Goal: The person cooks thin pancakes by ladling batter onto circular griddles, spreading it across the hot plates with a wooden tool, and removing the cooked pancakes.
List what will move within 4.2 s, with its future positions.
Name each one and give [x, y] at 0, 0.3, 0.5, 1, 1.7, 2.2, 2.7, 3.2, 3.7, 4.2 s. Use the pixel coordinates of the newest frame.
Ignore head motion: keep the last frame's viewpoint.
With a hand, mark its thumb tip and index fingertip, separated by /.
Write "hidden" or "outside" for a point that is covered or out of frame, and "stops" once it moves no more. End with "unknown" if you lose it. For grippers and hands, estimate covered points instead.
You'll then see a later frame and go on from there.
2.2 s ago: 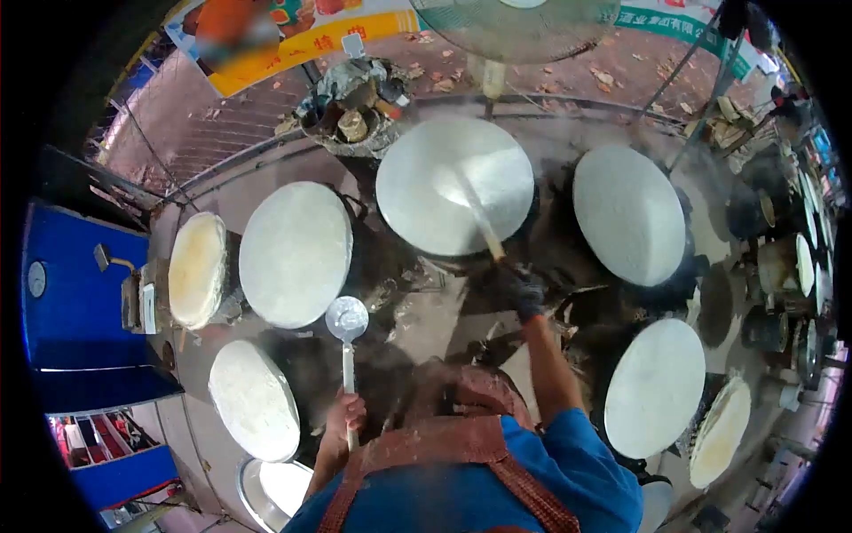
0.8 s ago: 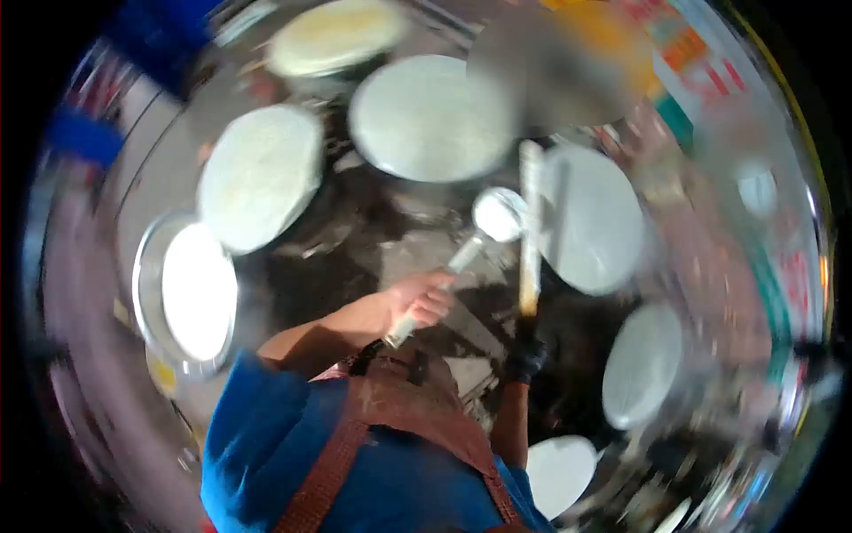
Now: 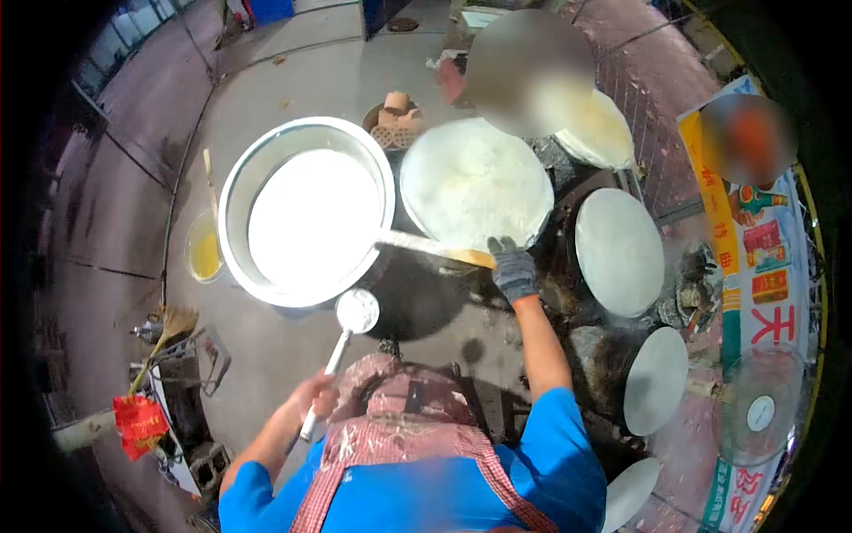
metal ladle with white handle: [338, 350] [343, 345] [373, 324] [436, 282] [332, 257] [286, 281] [99, 126] [190, 145] [368, 490] outside
long wooden spreader: [434, 248] [466, 204] [552, 177] [662, 152] [457, 125] [335, 264] [270, 81] [313, 213] [340, 484] outside
thin cooked pancake: [475, 184] [477, 171] [510, 114] [577, 126] [590, 122] stops
left hand: [331, 377]/[335, 369] [337, 371]/[335, 373] [366, 352]/[367, 359] [430, 311]/[445, 302] [338, 291]/[341, 278] [288, 275]/[290, 280] [96, 149]/[110, 126] [178, 170]/[194, 157] [356, 474]/[341, 469] outside
right hand: [502, 262]/[499, 247] [522, 204]/[517, 193] [585, 113]/[586, 109] [619, 170]/[622, 168] [520, 147]/[520, 141] [364, 281]/[384, 275] [319, 179]/[343, 155] [328, 312]/[346, 309] [284, 495]/[289, 496] outside

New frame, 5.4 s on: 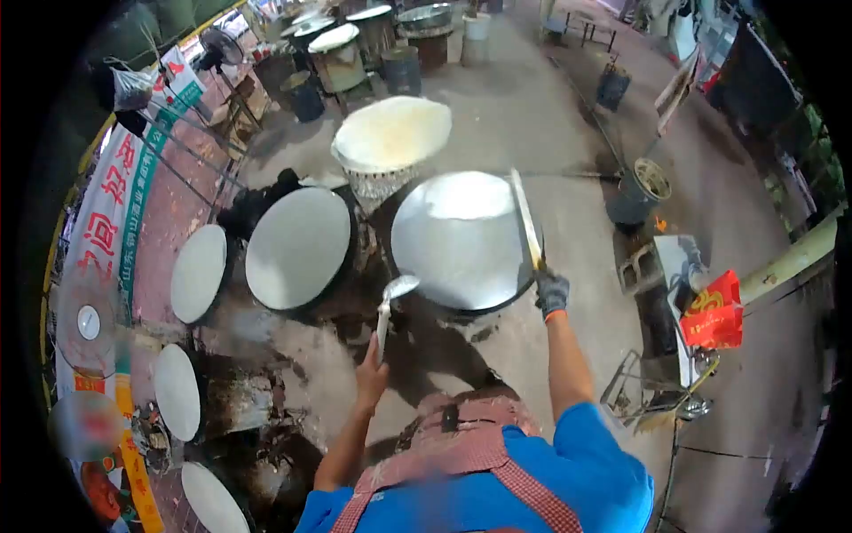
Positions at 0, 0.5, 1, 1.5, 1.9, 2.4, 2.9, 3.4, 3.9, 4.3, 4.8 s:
metal ladle with white handle: [383, 317] [390, 320] [390, 377] [392, 391] [390, 407] [386, 422] [374, 441] [343, 446] [330, 452] [353, 441] [393, 407]
long wooden spreader: [527, 223] [458, 227] [501, 188] [459, 211] [439, 225] [449, 253] [477, 277] [441, 320] [494, 307] [508, 280] [510, 237]
left hand: [382, 365]/[371, 335] [402, 370]/[385, 344] [415, 411]/[394, 396] [420, 423]/[398, 409] [421, 433]/[397, 424] [420, 443]/[392, 437] [405, 463]/[381, 453] [365, 475]/[346, 459] [352, 479]/[339, 465] [365, 469]/[369, 463] [406, 440]/[405, 441]
right hand: [532, 270]/[527, 275] [503, 270]/[503, 267] [532, 223]/[527, 227] [516, 216]/[512, 221] [512, 217]/[507, 220] [519, 232]/[520, 237] [567, 244]/[566, 239] [473, 364]/[476, 352] [512, 352]/[515, 348] [535, 333]/[537, 337] [540, 300]/[545, 302]

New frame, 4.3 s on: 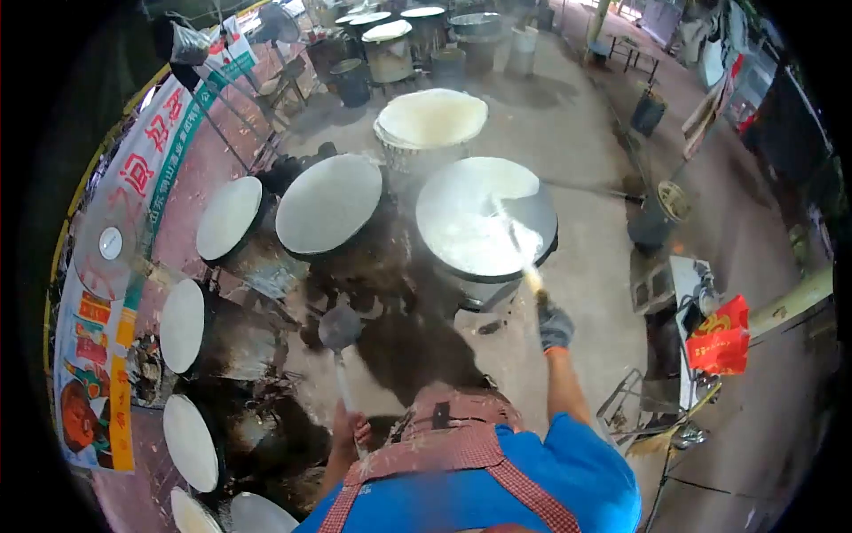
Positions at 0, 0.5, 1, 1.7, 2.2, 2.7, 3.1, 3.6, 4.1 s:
metal ladle with white handle: [343, 376] [390, 348] [389, 357] [362, 346] [422, 236] [392, 282] [309, 386] outside outside
long wooden spreader: [518, 247] [525, 213] [535, 205] [536, 204] [543, 224] [448, 246] [308, 315] outside outside
left hand: [348, 406]/[354, 402] [396, 384]/[395, 384] [404, 381]/[400, 392] [365, 375]/[363, 391] [436, 251]/[429, 251] [398, 302]/[400, 304] [318, 394]/[323, 388] outside outside
right hand: [537, 299]/[539, 307] [546, 273]/[551, 278] [543, 247]/[545, 249] [552, 240]/[555, 247] [562, 271]/[565, 273] [496, 312]/[503, 300] [372, 314]/[370, 314] [349, 523]/[338, 518] outside/[340, 532]

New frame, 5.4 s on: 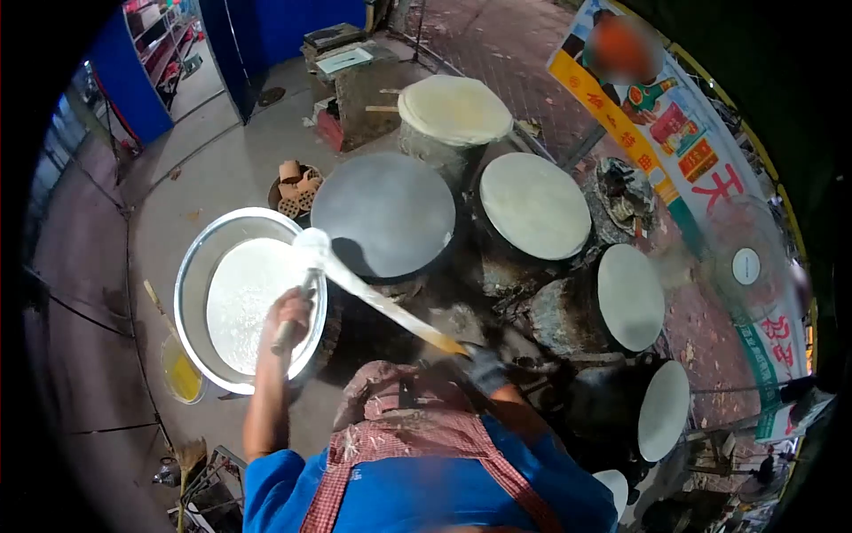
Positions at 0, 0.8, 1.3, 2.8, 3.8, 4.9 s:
metal ladle with white handle: [305, 284] [354, 164] [299, 276] [292, 342] [290, 377] [252, 428]
long wooden spreader: [393, 310] [415, 208] [418, 207] [375, 200] [388, 223] [399, 274]
left hand: [294, 288]/[303, 291] [347, 203]/[345, 173] [297, 315]/[289, 286] [319, 378]/[298, 361] [324, 402]/[299, 394] [270, 454]/[259, 437]
right hand: [452, 357]/[459, 344] [434, 251]/[440, 248] [437, 242]/[432, 237] [433, 213]/[431, 219] [444, 201]/[440, 206] [402, 323]/[407, 322]

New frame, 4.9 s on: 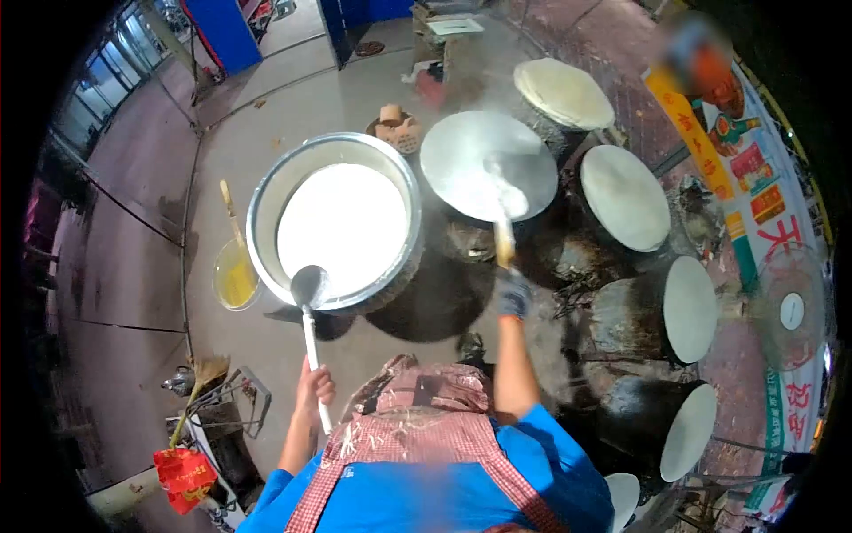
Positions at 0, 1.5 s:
metal ladle with white handle: [310, 336] [406, 280]
long wooden spreader: [502, 220] [543, 138]
left hand: [322, 368]/[314, 348] [409, 316]/[405, 331]
right hand: [495, 266]/[497, 270] [558, 182]/[560, 181]

